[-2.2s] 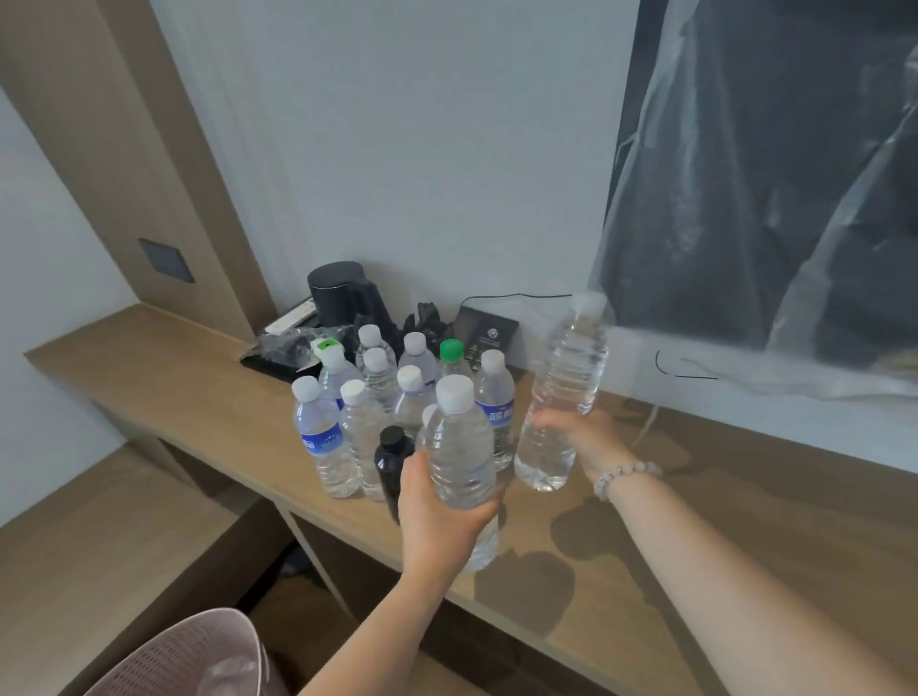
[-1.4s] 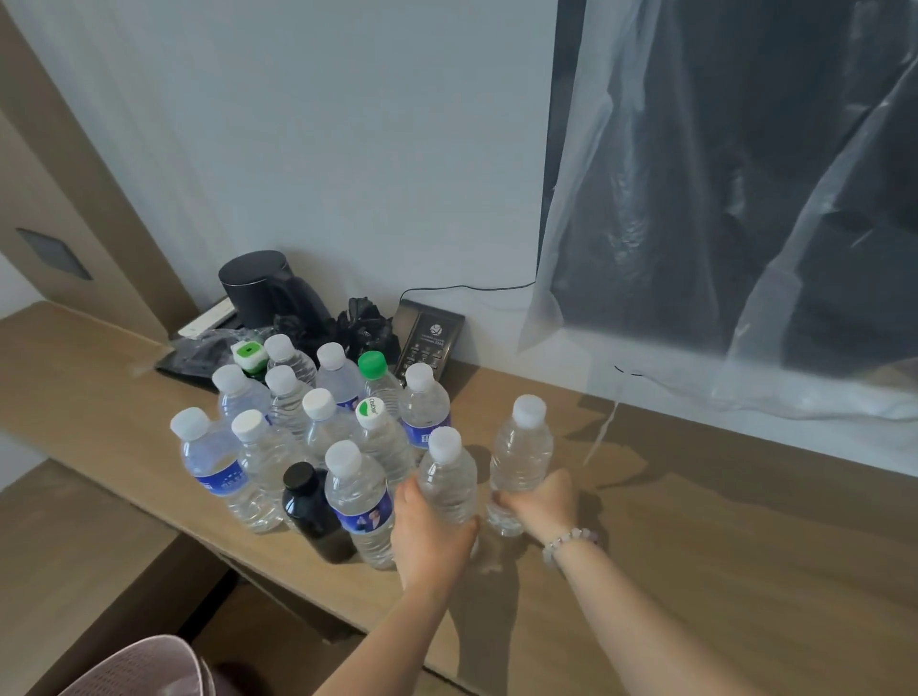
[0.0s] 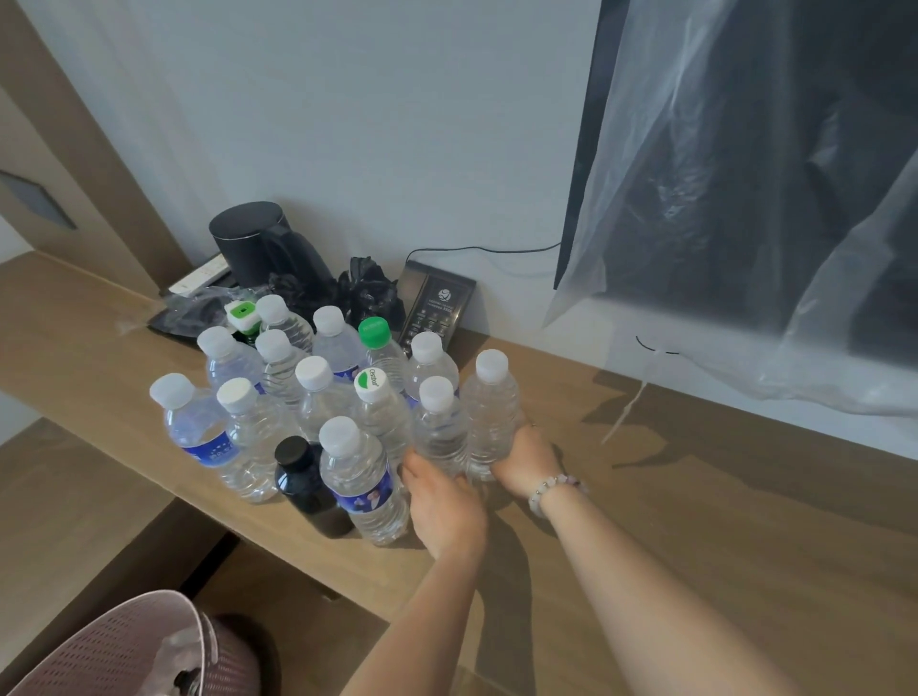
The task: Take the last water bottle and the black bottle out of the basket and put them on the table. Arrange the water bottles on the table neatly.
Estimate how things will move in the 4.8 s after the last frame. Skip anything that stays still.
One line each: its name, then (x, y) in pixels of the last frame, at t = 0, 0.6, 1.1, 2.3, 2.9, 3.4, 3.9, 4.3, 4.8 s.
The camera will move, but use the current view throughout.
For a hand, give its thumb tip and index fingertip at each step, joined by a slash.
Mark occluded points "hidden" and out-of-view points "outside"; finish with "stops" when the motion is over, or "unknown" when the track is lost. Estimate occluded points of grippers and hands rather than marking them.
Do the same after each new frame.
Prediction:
left hand: (459, 473)/(410, 450) (459, 521)/(425, 479) (241, 648)/(240, 614) outside outside outside outside (184, 688)/outside (163, 690)/outside
right hand: (489, 453)/(494, 426) (493, 508)/(511, 464) (299, 629)/(287, 609) (70, 683)/(76, 674) outside/(209, 665) outside/(209, 675) (176, 695)/(190, 679) (185, 686)/(196, 664) (174, 688)/(183, 665)

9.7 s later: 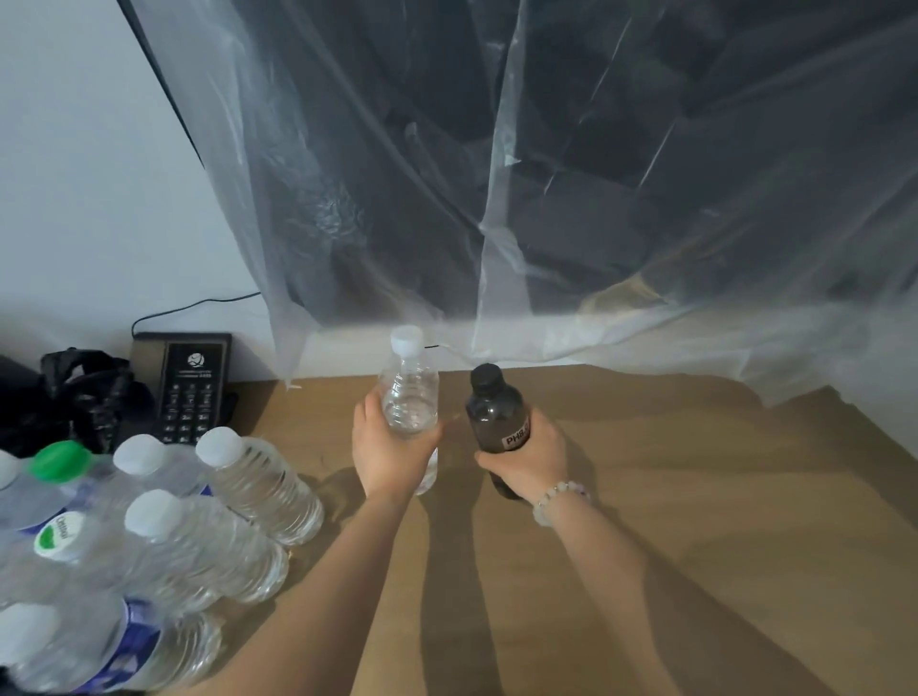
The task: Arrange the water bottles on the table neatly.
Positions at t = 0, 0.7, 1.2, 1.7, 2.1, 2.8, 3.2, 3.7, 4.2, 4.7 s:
clear water bottle with white cap: (410, 408) (403, 387) (396, 385) (399, 387) (398, 389) stops
black PH8.0 bottle: (501, 429) (487, 417) (488, 418) (493, 426) (493, 432) (453, 400) (441, 393) stops
left hand: (444, 415)/(387, 394) (431, 404)/(384, 391) (424, 402)/(385, 389) (427, 408)/(386, 386) (422, 428)/(371, 394) (388, 523)/(390, 533) (388, 516)/(385, 519) (388, 520)/(386, 519) (383, 525)/(383, 529) (319, 566)/(329, 587)
right hand: (473, 457)/(498, 420) (469, 450)/(484, 409) (469, 449)/(483, 402) (471, 455)/(492, 403) (470, 461)/(491, 419) (435, 430)/(458, 410) (427, 419)/(451, 394) (429, 422)/(450, 400) (460, 442)/(468, 411) (394, 492)/(393, 463)

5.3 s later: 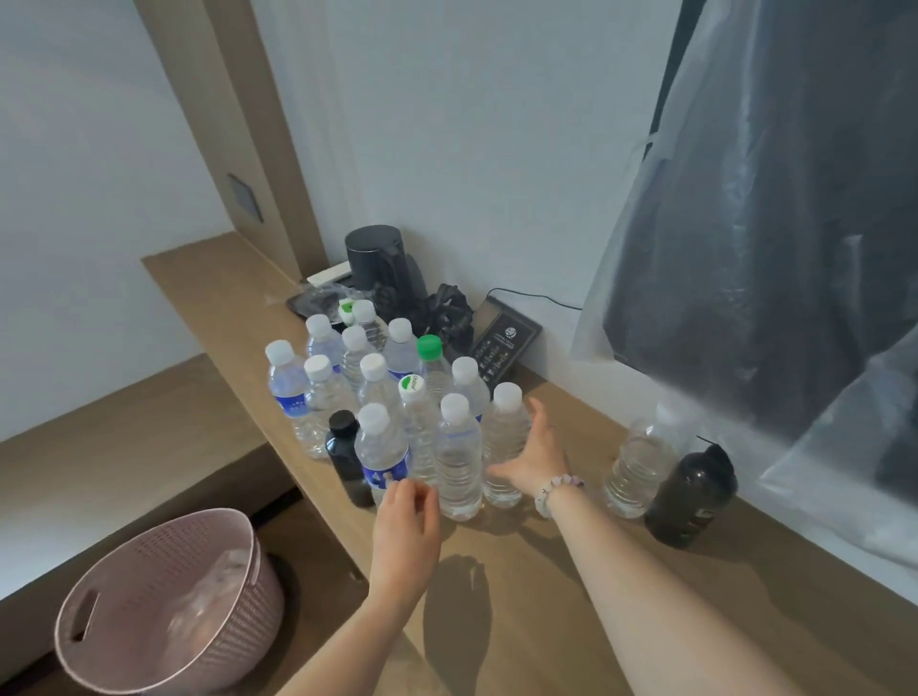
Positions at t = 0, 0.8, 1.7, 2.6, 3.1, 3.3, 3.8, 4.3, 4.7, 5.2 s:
clear water bottle with white cap: (458, 458) (456, 459) (460, 452) (627, 529) (693, 558) (721, 564) (754, 562) (746, 566) (744, 555) (757, 526)
clear water bottle with white cap: (505, 445) (513, 455) (602, 503) (748, 592) (805, 627) (819, 632) (851, 644) (846, 643) (838, 639) (838, 639)
left hand: (435, 489)/(435, 497) (477, 501)/(414, 445) (493, 448)/(434, 437) (665, 541)/(627, 515) (738, 577)/(699, 535) (769, 588)/(726, 533) (811, 597)/(756, 526) (717, 623)/(683, 615) (728, 627)/(715, 645) (714, 572)/(699, 583)
right hand: (479, 469)/(527, 398) (485, 458)/(510, 429) (573, 500)/(601, 474) (715, 575)/(766, 568) (769, 606)/(842, 608) (780, 607)/(858, 621) (814, 630)/(878, 627) (792, 630)/(868, 625) (789, 683)/outside outside

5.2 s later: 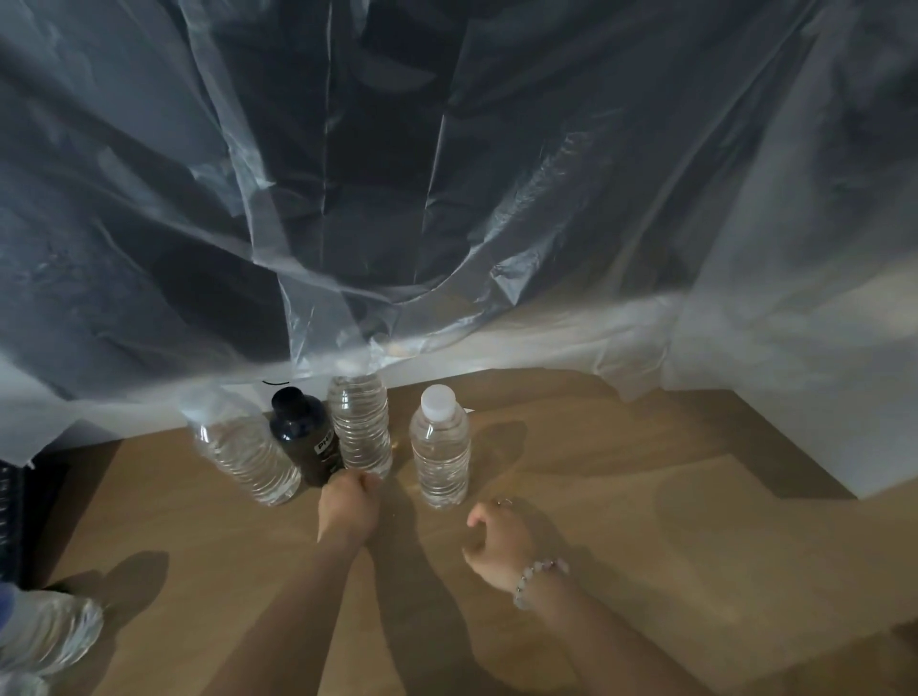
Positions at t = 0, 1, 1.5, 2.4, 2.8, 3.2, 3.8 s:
clear water bottle with white cap: (440, 446) (428, 416) (416, 412) (411, 404) stops
left hand: (368, 474)/(369, 489) (372, 589)/(286, 551) (373, 590)/(288, 552) (288, 563)/(279, 535) (136, 557)/(115, 539) outside outside
right hand: (466, 532)/(467, 510) (426, 500)/(422, 475) (407, 490)/(409, 464) (383, 482)/(379, 462) (188, 524)/(194, 501) outside outside

